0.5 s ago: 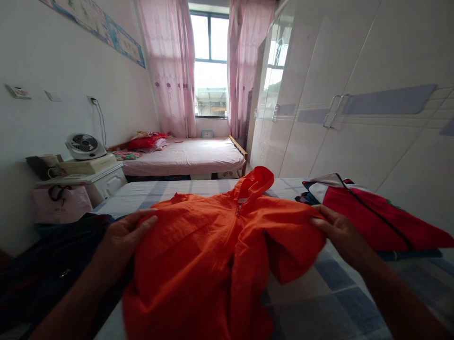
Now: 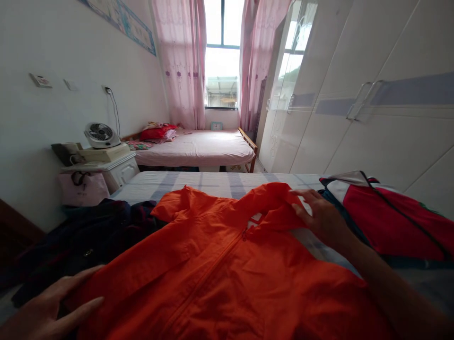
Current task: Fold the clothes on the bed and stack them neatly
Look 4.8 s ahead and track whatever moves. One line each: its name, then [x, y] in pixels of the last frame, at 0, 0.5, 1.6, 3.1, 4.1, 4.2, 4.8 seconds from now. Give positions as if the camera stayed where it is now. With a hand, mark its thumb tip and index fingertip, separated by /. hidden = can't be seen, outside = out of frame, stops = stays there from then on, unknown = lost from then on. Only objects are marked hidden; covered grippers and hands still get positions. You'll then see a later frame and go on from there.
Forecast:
orange hooded jacket: [220, 269] [217, 256] [234, 240] [246, 219] [243, 235] [246, 232] [246, 228]
right hand: [295, 205]/[289, 193] [291, 192]/[288, 193] [279, 192]/[280, 196] [306, 220]/[302, 221] [303, 209]/[297, 208] [281, 202]/[286, 213] [281, 185]/[278, 177]

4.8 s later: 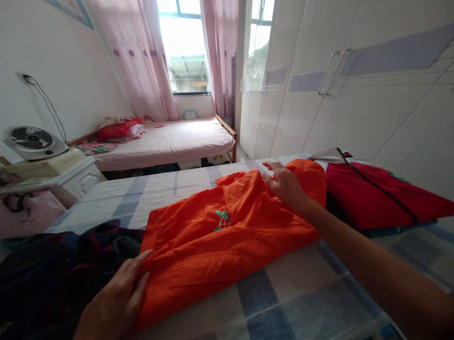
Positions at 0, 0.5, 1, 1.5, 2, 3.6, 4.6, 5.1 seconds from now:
orange hooded jacket: [231, 231] [229, 239] [237, 228] [235, 224] [236, 231] [239, 234] [234, 231] [232, 226]
left hand: [150, 268]/[155, 250] [152, 293]/[162, 260] unknown
right hand: [263, 176]/[259, 167] [264, 229]/[256, 215] [262, 237]/[255, 217] [262, 237]/[255, 217] [263, 237]/[255, 220] [284, 228]/[267, 215] [289, 185]/[291, 189] unknown

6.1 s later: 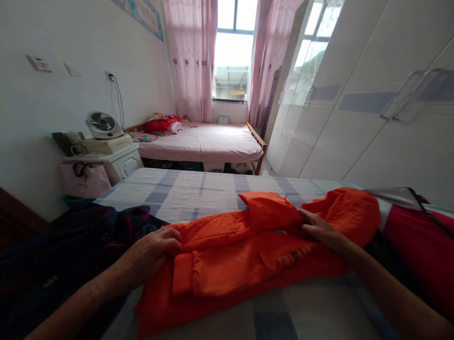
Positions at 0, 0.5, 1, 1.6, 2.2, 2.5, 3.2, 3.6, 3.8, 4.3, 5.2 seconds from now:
orange hooded jacket: [252, 250] [251, 252] [257, 252] [260, 254] [254, 238] [252, 245] [253, 243] [251, 249] [249, 253] [250, 255] [247, 250]
left hand: [168, 251]/[179, 259] [184, 219]/[186, 224] [209, 211]/[215, 200] [249, 235]/[256, 240] [241, 206]/[238, 208] [213, 232]/[218, 223] [212, 263]/[216, 235] [212, 262]/[216, 235] [211, 262]/[215, 235] [270, 242]/[274, 223] [283, 257]/[282, 244]
right hand: [301, 229]/[288, 214] [281, 201]/[277, 196] [295, 245]/[299, 248] [306, 238]/[285, 219] [285, 195]/[279, 196] [287, 207]/[280, 207] [284, 207]/[281, 195] [352, 200]/[355, 195] [317, 213]/[318, 203] [271, 274]/[260, 248] [321, 224]/[318, 219]

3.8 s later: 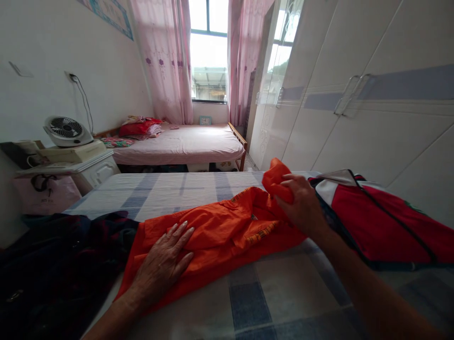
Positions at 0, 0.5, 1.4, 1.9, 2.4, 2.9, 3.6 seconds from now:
orange hooded jacket: [220, 236] [220, 238] [223, 236] [228, 238] [187, 248] [184, 260] [205, 257]
left hand: [191, 252]/[194, 228] [240, 226]/[244, 210] [254, 238]/[254, 227] [268, 244]/[264, 223] [200, 301]/[206, 281] [159, 296]/[163, 286] [183, 220]/[178, 202]
right hand: [276, 196]/[277, 188] [242, 252]/[233, 233] [285, 206]/[284, 203] [287, 214]/[287, 210] [144, 264]/[154, 255] [216, 204]/[218, 199] [235, 227]/[232, 201]

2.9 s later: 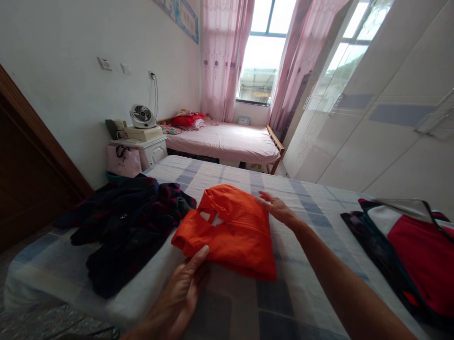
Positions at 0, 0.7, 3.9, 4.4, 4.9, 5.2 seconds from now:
orange hooded jacket: [228, 231] [247, 235] hidden [250, 236] [273, 227] [385, 228]
left hand: [207, 250]/[209, 246] [228, 201]/[226, 187] unknown
right hand: [256, 197]/[255, 193] [277, 219]/[276, 197] [380, 221]/[379, 211] [337, 253]/[335, 267] [338, 300]/[298, 262] outside/[430, 243]

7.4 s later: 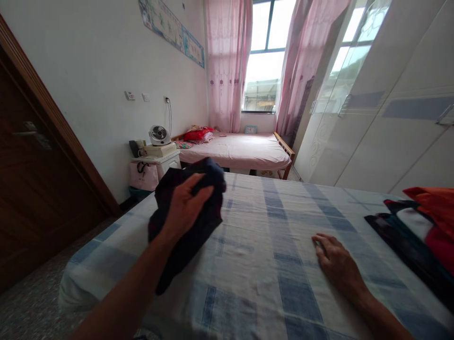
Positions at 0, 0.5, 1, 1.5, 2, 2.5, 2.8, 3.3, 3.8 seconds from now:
dark plaid shirt: [188, 217] [263, 270] [263, 268] [279, 259] [262, 238] [249, 222] [251, 227] [249, 222] [255, 281]
left hand: [213, 188]/[214, 182] [239, 259]/[243, 242] [238, 292]/[235, 251] [238, 307]/[235, 272] unknown
right hand: [319, 246]/[311, 239] [321, 241]/[313, 235] [280, 225]/[269, 207] [340, 203]/[339, 204] unknown

